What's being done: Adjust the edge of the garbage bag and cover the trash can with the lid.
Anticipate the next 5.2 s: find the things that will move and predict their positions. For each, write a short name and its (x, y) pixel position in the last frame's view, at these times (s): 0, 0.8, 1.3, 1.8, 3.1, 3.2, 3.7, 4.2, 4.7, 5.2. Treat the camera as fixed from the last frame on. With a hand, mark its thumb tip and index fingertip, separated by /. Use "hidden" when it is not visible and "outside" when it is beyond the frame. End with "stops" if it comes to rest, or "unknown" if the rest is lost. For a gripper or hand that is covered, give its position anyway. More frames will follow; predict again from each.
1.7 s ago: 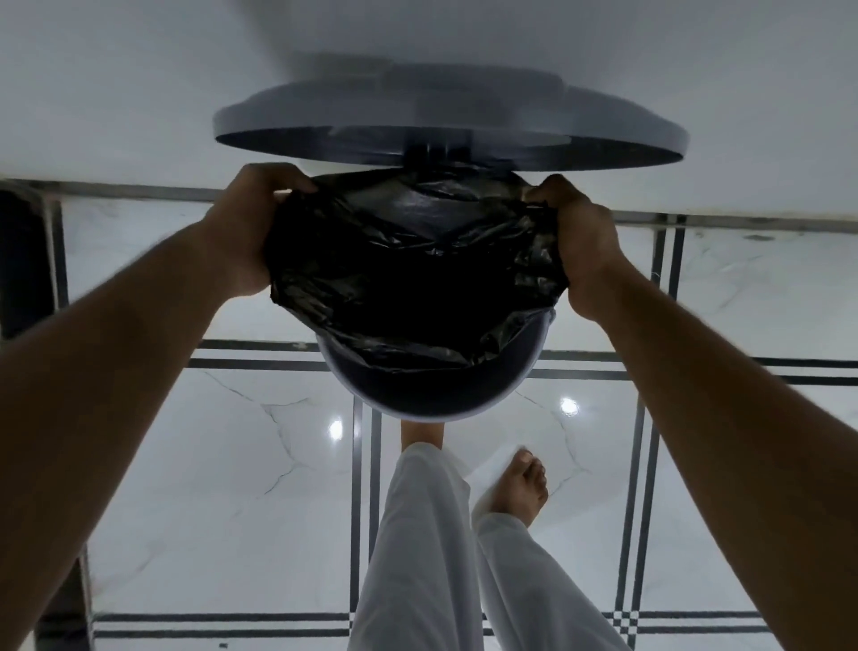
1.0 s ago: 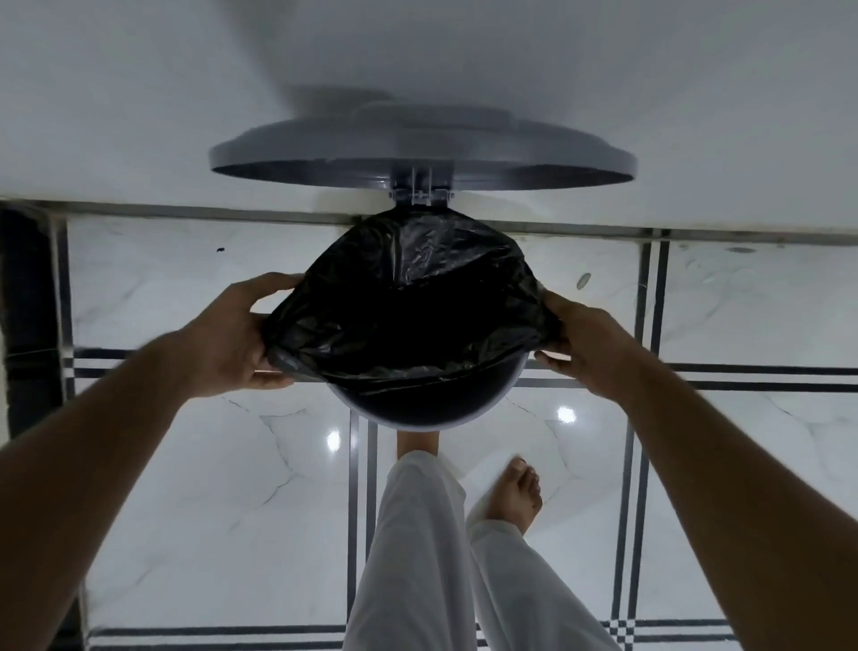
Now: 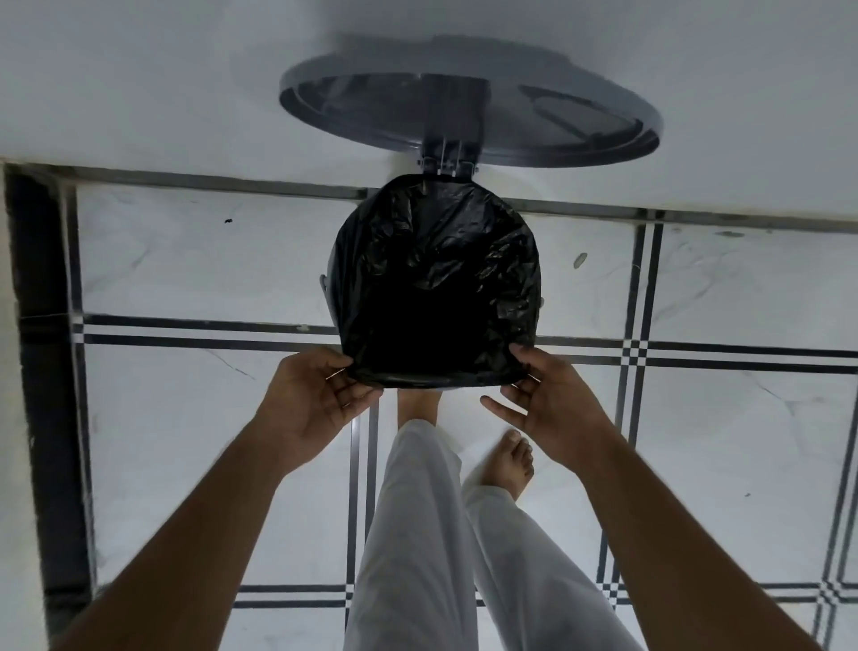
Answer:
left hand: (353, 371)/(355, 367) (378, 386)/(384, 382) (379, 388)/(380, 389) (331, 337)/(346, 343) (325, 213)/(351, 251) (326, 197)/(348, 243) (445, 354)/(419, 364) (467, 272)/(422, 252) (466, 277)/(417, 263) (416, 257)/(385, 243)
right hand: (508, 352)/(501, 355) (502, 367)/(497, 366) (494, 370)/(494, 372) (497, 369)/(499, 363) (539, 253)/(532, 265) (539, 248)/(539, 255) (528, 239)/(541, 243) (527, 241)/(540, 239) (527, 250)/(537, 236) (517, 247)/(542, 239)

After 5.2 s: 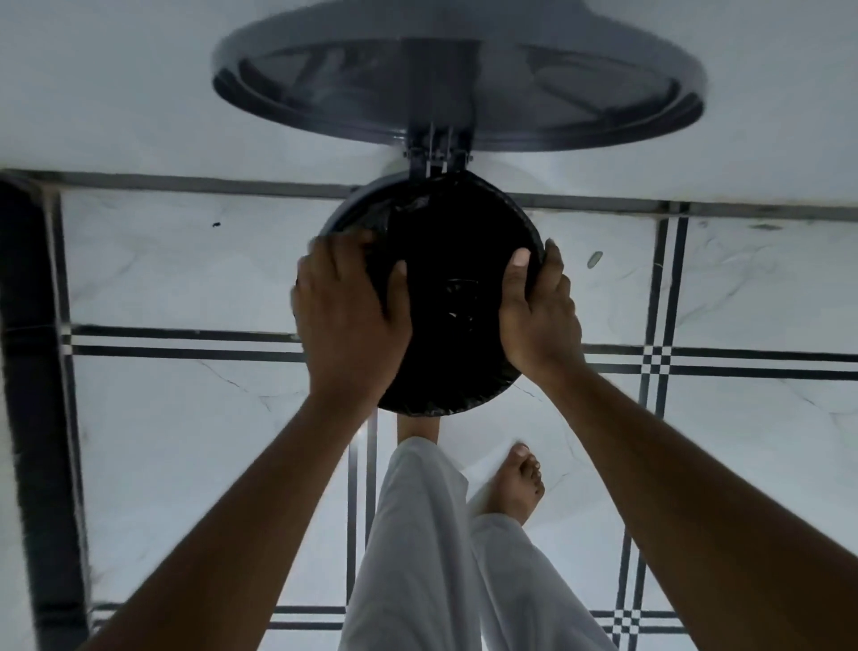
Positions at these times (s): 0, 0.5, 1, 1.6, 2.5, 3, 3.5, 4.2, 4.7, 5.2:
black garbage bag: (436, 295) (417, 292) (421, 288) stops
left hand: (400, 263)/(367, 248) (336, 198)/(324, 217) (329, 208)/(328, 223) (307, 314)/(314, 314) (342, 371)/(357, 359) (354, 377)/(370, 364) (304, 329)/(316, 331) (303, 283)/(312, 289) (312, 204)/(345, 249) (344, 152)/(373, 195)
right hand: (518, 249)/(549, 238) (512, 243)/(549, 237) (529, 246)/(558, 239) (550, 312)/(538, 325) (501, 374)/(504, 373) (514, 375)/(510, 362) (545, 314)/(548, 324) (537, 315)/(538, 320) (524, 218)/(508, 220) (509, 201)/(511, 196)

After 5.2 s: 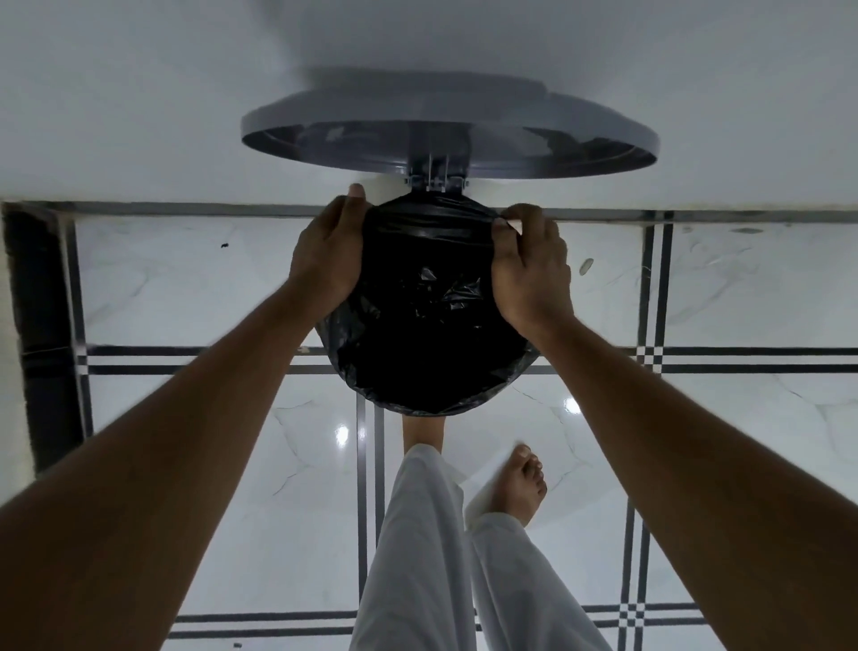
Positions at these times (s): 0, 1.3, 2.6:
gray round trash can lid: (450, 130) (450, 130) (430, 300)
left hand: (350, 183)/(377, 219) (319, 301)/(328, 305) (427, 354)/(409, 333)
right hand: (503, 222)/(504, 215) (549, 276)/(549, 267) (468, 335)/(485, 314)

